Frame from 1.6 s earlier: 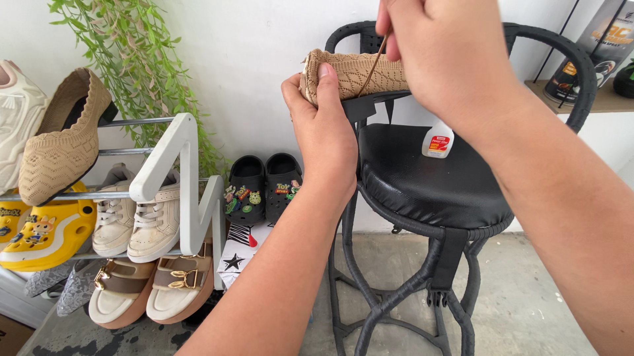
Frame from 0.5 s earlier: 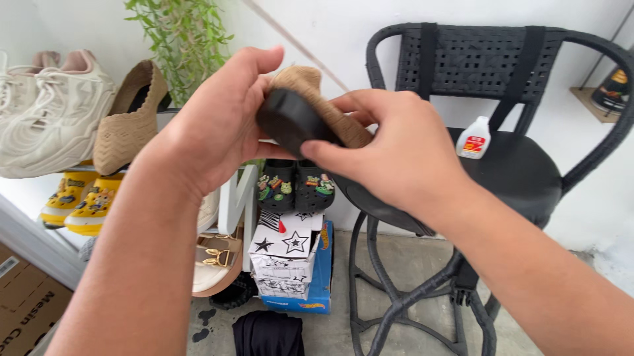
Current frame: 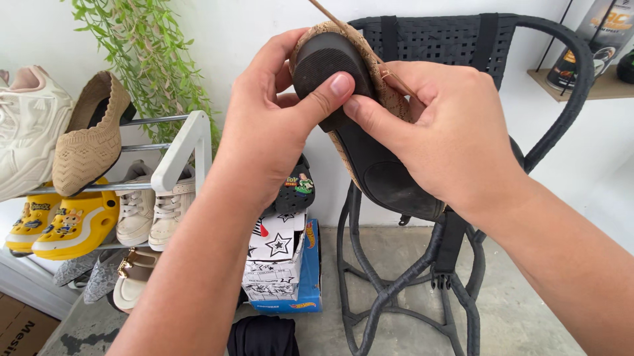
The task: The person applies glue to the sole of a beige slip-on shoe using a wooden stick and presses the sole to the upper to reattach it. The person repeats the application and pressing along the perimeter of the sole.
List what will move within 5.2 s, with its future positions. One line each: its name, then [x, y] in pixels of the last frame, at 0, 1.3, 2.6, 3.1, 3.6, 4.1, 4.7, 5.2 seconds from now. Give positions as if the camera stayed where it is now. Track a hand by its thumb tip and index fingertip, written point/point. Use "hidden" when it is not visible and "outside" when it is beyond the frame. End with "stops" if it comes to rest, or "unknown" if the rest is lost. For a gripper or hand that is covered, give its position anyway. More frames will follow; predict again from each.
beige knit slip-on shoe: [371, 133] [350, 164] [346, 202] [344, 201] [343, 202] stops
thin wooden stick: [381, 67] [437, 95] [504, 46] [485, 52] [473, 59] [467, 55] [471, 45] [473, 44]
left hand: [347, 82]/[324, 37] [354, 80]/[343, 63] [383, 148]/[356, 108] [381, 151]/[353, 113] [379, 154]/[352, 115] [376, 154]/[349, 115] [377, 155]/[354, 118] [379, 156]/[355, 120]
right hand: [350, 105]/[352, 85] [387, 76]/[395, 95] outside/[519, 40] [484, 18]/[481, 60] [468, 15]/[470, 58] [462, 17]/[466, 55] [454, 49]/[460, 79] [455, 46]/[459, 78]

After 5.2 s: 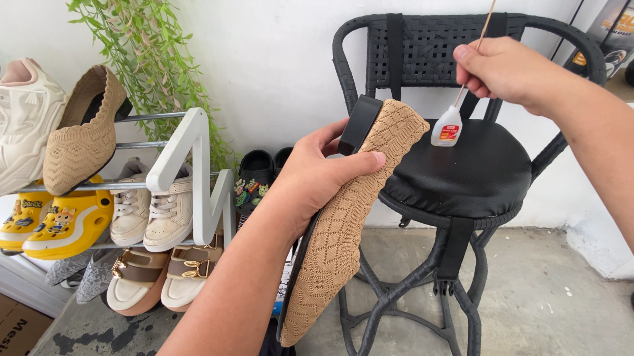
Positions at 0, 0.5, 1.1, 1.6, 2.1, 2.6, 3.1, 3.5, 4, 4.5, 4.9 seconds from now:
beige knit slip-on shoe: [343, 213] [341, 213] [343, 216] [346, 223] [348, 225] [350, 224] [351, 220] [371, 204] [354, 202] [433, 207] [414, 197]
thin wooden stick: [477, 47] [482, 54] [493, 46] [508, 29] [443, 43] [430, 56] [443, 63] [453, 54] [549, 46] [581, 99] [521, 117]
left hand: [382, 161]/[357, 123] [380, 163]/[356, 124] [382, 166]/[359, 128] [384, 169]/[363, 141] [385, 175]/[366, 147] [388, 178]/[366, 140] [387, 173]/[372, 133] [386, 170]/[379, 142] [375, 169]/[370, 143] [437, 195]/[435, 147] [421, 182]/[419, 147]
right hand: [460, 49]/[462, 81] [474, 27]/[477, 63] [501, 11]/[498, 45] outside/[538, 18] outside/[455, 32] [428, 9]/[436, 54] [455, 7]/[457, 50] outside/[460, 41] outside/[585, 27] [496, 172]/[490, 131] [459, 183]/[471, 146]

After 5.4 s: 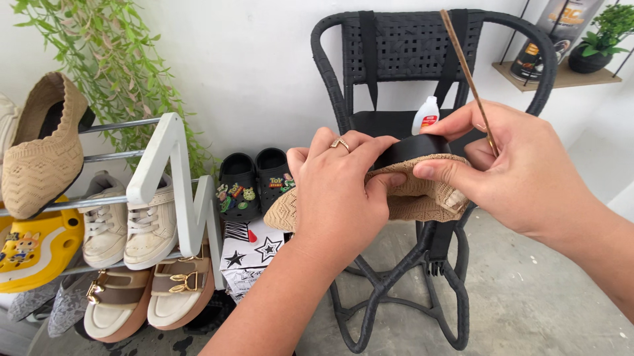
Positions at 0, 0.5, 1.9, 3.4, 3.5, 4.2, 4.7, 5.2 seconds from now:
beige knit slip-on shoe: [386, 188] [378, 197] [329, 121] [361, 101] [355, 103] [366, 98] [368, 99] [364, 104]
thin wooden stick: [477, 99] [476, 105] [475, 98] [465, 85] [476, 90] [486, 97] [480, 100] [460, 100]
left hand: [391, 174]/[393, 146] [391, 185]/[390, 154] [353, 120]/[343, 125] [389, 127]/[374, 118] [394, 131]/[370, 114] [390, 138]/[376, 115] [396, 128]/[374, 114] [398, 114]/[380, 123]
right hand: [420, 174]/[432, 145] [416, 178]/[426, 154] [431, 119]/[416, 118] [419, 139]/[424, 106] [432, 114]/[426, 112] [439, 100]/[446, 110] [432, 111]/[414, 123] [407, 154]/[396, 135]

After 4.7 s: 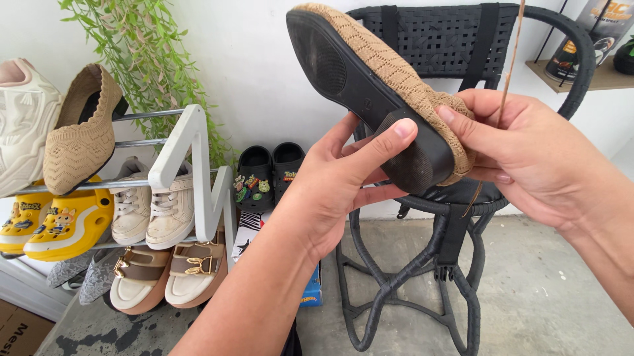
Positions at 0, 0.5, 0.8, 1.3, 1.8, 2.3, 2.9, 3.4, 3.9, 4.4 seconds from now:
beige knit slip-on shoe: [381, 97] [377, 102] [382, 103] [401, 78] [402, 74] [410, 74] [392, 79] [378, 76] [371, 79] [358, 83]
thin wooden stick: [503, 101] [479, 100] [477, 101] [521, 100] [521, 98] [520, 88] [518, 92] [560, 37] [520, 35] [498, 33]
left hand: [403, 128]/[389, 112] [409, 113]/[395, 121] [413, 117]/[398, 127] [317, 90]/[326, 73] [332, 64]/[337, 57] [398, 101]/[370, 115] [403, 110]/[372, 108] [401, 104]/[365, 102] [401, 105]/[367, 99] [387, 105]/[359, 105]
right hand: [449, 111]/[430, 123] [418, 155]/[410, 135] [417, 158]/[411, 140] [472, 97]/[463, 106] [472, 91]/[463, 100] [465, 87]/[455, 93] [483, 85]/[461, 102] [628, 2]/[586, 36] [525, 16]/[527, 16] [486, 39]/[491, 32]

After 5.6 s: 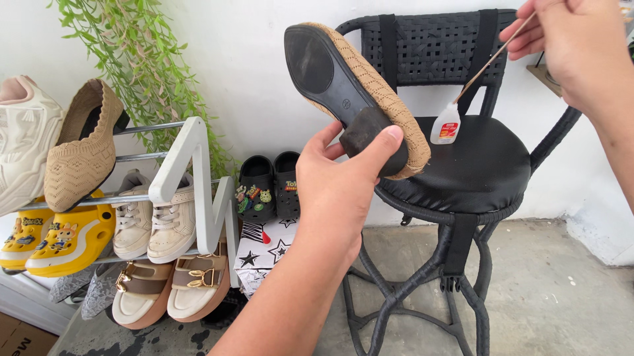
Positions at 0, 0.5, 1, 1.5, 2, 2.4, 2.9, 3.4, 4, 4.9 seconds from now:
beige knit slip-on shoe: [357, 99] [356, 102] [355, 103] [357, 112] [361, 117] [346, 116] [345, 114] [401, 86] [396, 90] [399, 101]
thin wooden stick: [520, 30] [538, 58] [510, 56] [529, 85] [531, 78] [541, 78] [544, 53] [512, 102] [496, 106] [484, 122]
left hand: [396, 131]/[345, 123] [409, 128]/[346, 124] [412, 124]/[348, 123] [403, 117]/[351, 128] [398, 118]/[348, 134] [384, 119]/[336, 134] [389, 123]/[339, 132] [452, 143]/[383, 112] [470, 158]/[369, 116] [430, 136]/[403, 118]
right hand: outside/[528, 23] [607, 42]/[564, 59] [568, 52]/[529, 66] [545, 57]/[527, 84] [497, 71]/[492, 87] [508, 63]/[501, 88] [604, 30]/[560, 56] [472, 89]/[450, 105] [442, 137]/[441, 150] [445, 137]/[426, 153]

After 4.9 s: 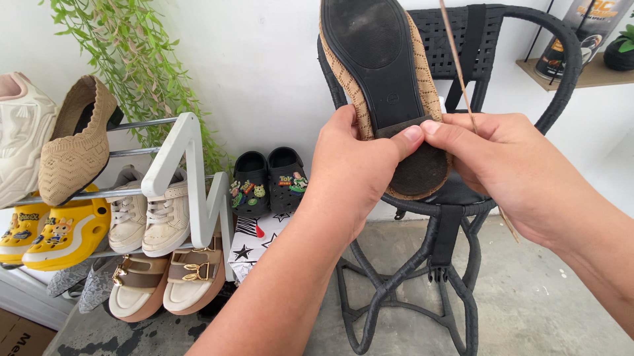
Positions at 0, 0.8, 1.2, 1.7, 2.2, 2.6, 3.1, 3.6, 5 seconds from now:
beige knit slip-on shoe: [388, 94] [388, 93] [413, 51] [386, 135] [409, 145] [432, 158] [433, 157] [420, 171] [416, 171]
thin wooden stick: [471, 114] [467, 108] [470, 115] [466, 102] [462, 90] [455, 85] [467, 87] [525, 41] [468, 45]
left hand: [417, 127]/[393, 111] [421, 131]/[391, 115] [404, 103]/[379, 105] [339, 142]/[329, 108] [357, 148]/[353, 65] [382, 134]/[369, 68] [385, 142]/[391, 105] [369, 151]/[357, 110] [373, 149]/[358, 112]
right hand: [433, 129]/[416, 145] [437, 126]/[419, 146] [436, 100]/[426, 115] [472, 58]/[455, 60] [407, 100]/[413, 104] [408, 112]/[415, 114] [414, 108]/[420, 109] outside/[518, 20] [457, 11]/[458, 42]

